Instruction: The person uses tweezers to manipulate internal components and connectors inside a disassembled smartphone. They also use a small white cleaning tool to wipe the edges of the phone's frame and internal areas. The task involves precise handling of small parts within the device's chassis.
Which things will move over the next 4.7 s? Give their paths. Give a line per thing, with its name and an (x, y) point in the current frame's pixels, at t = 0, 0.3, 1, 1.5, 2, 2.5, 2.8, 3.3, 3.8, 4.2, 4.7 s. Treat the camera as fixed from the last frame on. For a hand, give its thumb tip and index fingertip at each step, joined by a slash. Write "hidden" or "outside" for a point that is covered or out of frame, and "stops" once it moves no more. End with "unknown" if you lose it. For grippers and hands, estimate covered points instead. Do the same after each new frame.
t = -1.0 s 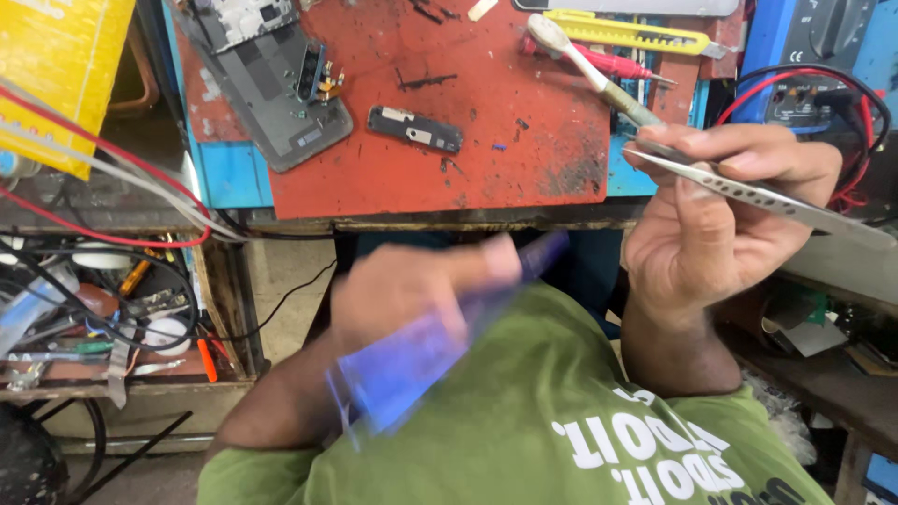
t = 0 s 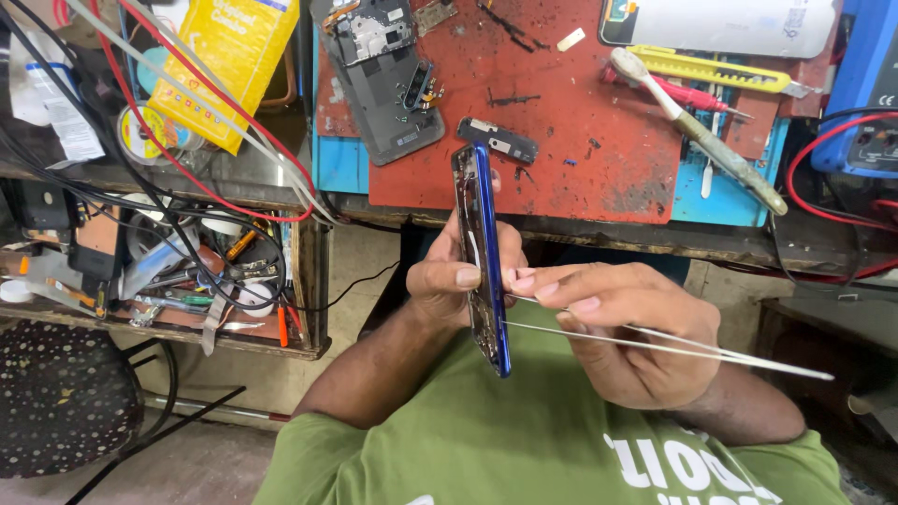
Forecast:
metal tweezers: (671, 346) (650, 352) (650, 362) (746, 267) (746, 307) (717, 326) (701, 323) (720, 285) (730, 282) (716, 310) (712, 324)
left hand: (471, 277)/(500, 179) (469, 276)/(499, 178) (484, 275)/(498, 200) (478, 275)/(493, 198) (510, 281)/(472, 245) (486, 260)/(471, 247) (490, 260)/(472, 247) (488, 261)/(470, 245) (485, 259)/(468, 244) (485, 260)/(469, 246) (492, 260)/(472, 246)
right hand: (568, 315)/(578, 303) (556, 319)/(566, 307) (560, 314)/(568, 309) (631, 281)/(656, 253) (627, 295)/(678, 278) (604, 292)/(643, 291) (594, 288)/(630, 285) (622, 284)/(664, 270) (619, 277)/(683, 257) (600, 292)/(650, 280) (590, 288)/(637, 286)

